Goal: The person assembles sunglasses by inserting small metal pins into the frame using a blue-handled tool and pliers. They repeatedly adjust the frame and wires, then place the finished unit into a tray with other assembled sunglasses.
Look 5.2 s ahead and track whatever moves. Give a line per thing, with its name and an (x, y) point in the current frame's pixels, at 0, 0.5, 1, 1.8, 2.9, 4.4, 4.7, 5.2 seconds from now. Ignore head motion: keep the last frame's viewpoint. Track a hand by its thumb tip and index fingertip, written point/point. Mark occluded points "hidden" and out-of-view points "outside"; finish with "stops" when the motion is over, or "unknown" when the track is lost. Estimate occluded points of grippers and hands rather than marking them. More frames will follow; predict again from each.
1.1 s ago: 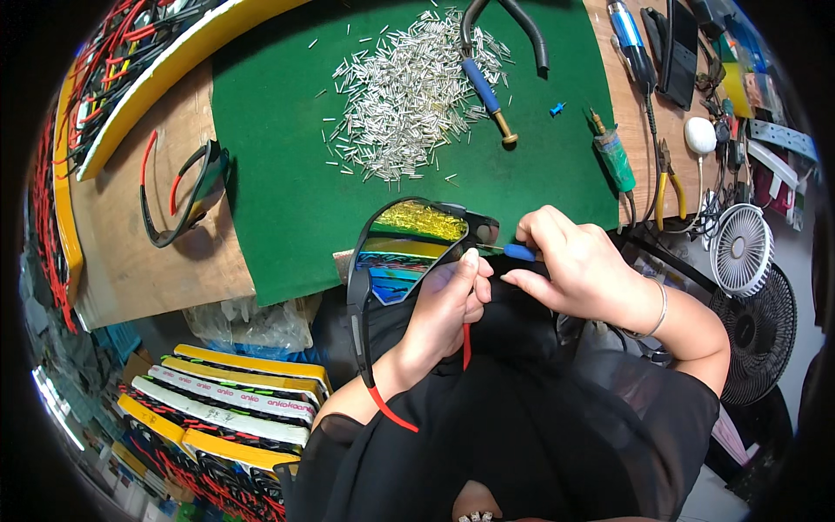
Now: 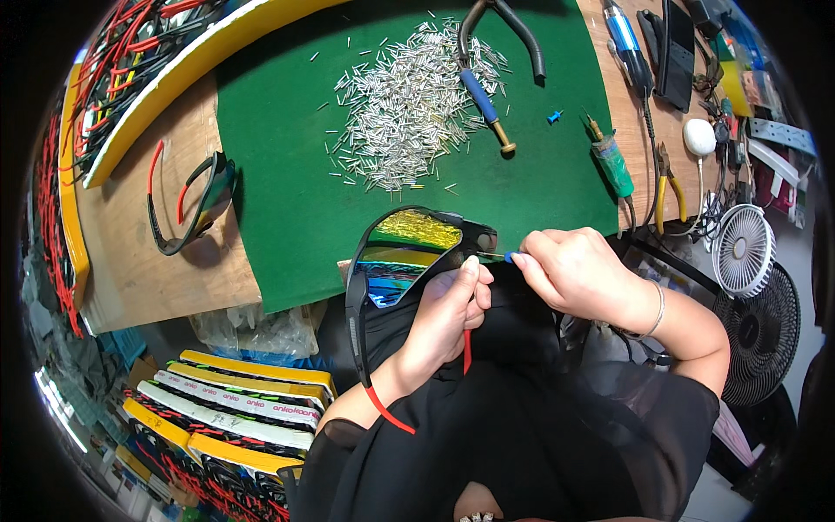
black sunglasses with red temple tips: (412, 252) (413, 247) (412, 236) (407, 320) (405, 281) (304, 236) (308, 234) (352, 265)
blue and brass hand screwdriver: (513, 258) (532, 260) (509, 252) (446, 68) (451, 76) stops
yellow-handled pliers: (668, 187) (668, 187) (668, 187) (668, 187) (503, 299) (561, 294) (671, 176) (668, 183)
left hand: (469, 259)/(486, 278) (468, 258)/(486, 278) (467, 255)/(485, 275) (450, 280)/(459, 275) (419, 256)/(429, 245) (373, 228)/(384, 232) (396, 227)/(396, 220) (428, 241)/(438, 231)
right hand: (522, 274)/(533, 250) (519, 276)/(534, 245) (522, 263)/(535, 240) (454, 93)/(458, 60) (500, 314)/(491, 280) (574, 309)/(569, 281) (665, 183)/(681, 169) (489, 279)/(483, 243)

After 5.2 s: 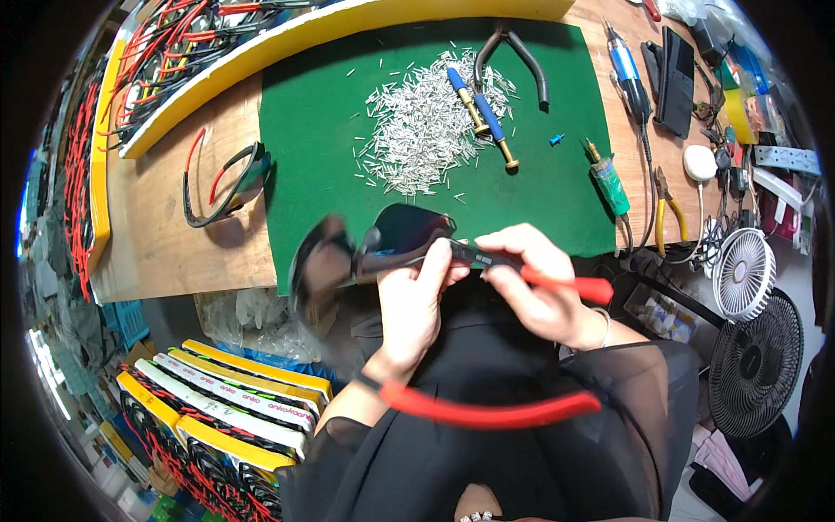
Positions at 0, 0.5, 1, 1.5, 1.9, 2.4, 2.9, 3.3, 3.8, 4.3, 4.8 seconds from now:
black sunglasses with red temple tips: (365, 254) (385, 280) (397, 282) (353, 240) (436, 199) (419, 205) (387, 202) (380, 201) (394, 204) (394, 210) (404, 207)
green corded electric screwdriver: (608, 184) (608, 184) (608, 184) (608, 184) (608, 184) (608, 184) (616, 179) (538, 221) (503, 205) (503, 204) (509, 230)
left hand: (437, 241)/(447, 235) (439, 257)/(457, 244) (444, 254)/(460, 242) (436, 250)/(440, 249) (463, 255)/(468, 253) (447, 252)/(455, 257) (415, 241)/(422, 251) (409, 239)/(418, 250) (418, 243)/(427, 245) (419, 246)/(427, 245) (431, 249)/(440, 258)
right hand: (489, 278)/(485, 243) (488, 251)/(476, 237) (482, 250)/(471, 238) (489, 296)/(480, 241) (480, 235)/(490, 240) (573, 213)/(574, 197) (604, 184)/(617, 161) (514, 243)/(499, 200) (490, 227)/(468, 187) (492, 218)/(473, 183) (521, 222)/(491, 184)

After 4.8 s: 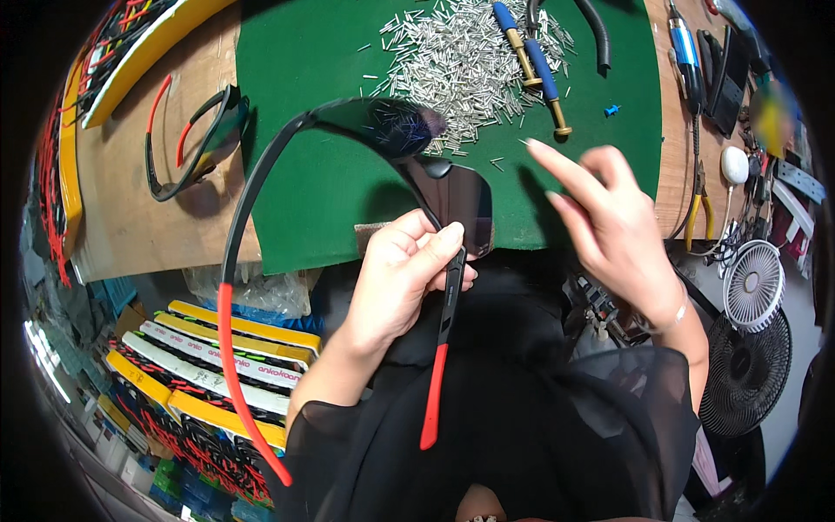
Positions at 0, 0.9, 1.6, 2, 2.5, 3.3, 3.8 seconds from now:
black sunglasses with red temple tips: (424, 166) (472, 152) (481, 154) (483, 157) (494, 155) (456, 160) (430, 176)
green corded electric screwdriver: (556, 209) (562, 274) (555, 277) (549, 279) (539, 278) (648, 201) (648, 201)
small metal pin: (524, 141) (491, 252) (489, 255) (487, 254) hidden hidden hidden
left hand: (457, 223)/(465, 233) (484, 224)/(479, 238) (486, 223)/(477, 241) (488, 223)/(476, 245) (488, 222)/(479, 240) (498, 205)/(491, 181) (427, 165)/(434, 147)
right hand: (567, 202)/(541, 152) (549, 283)/(520, 259) (542, 285)/(520, 259) (524, 283)/(519, 256) (505, 278)/(514, 243) (518, 310)/(513, 297) (505, 304)/(508, 294)

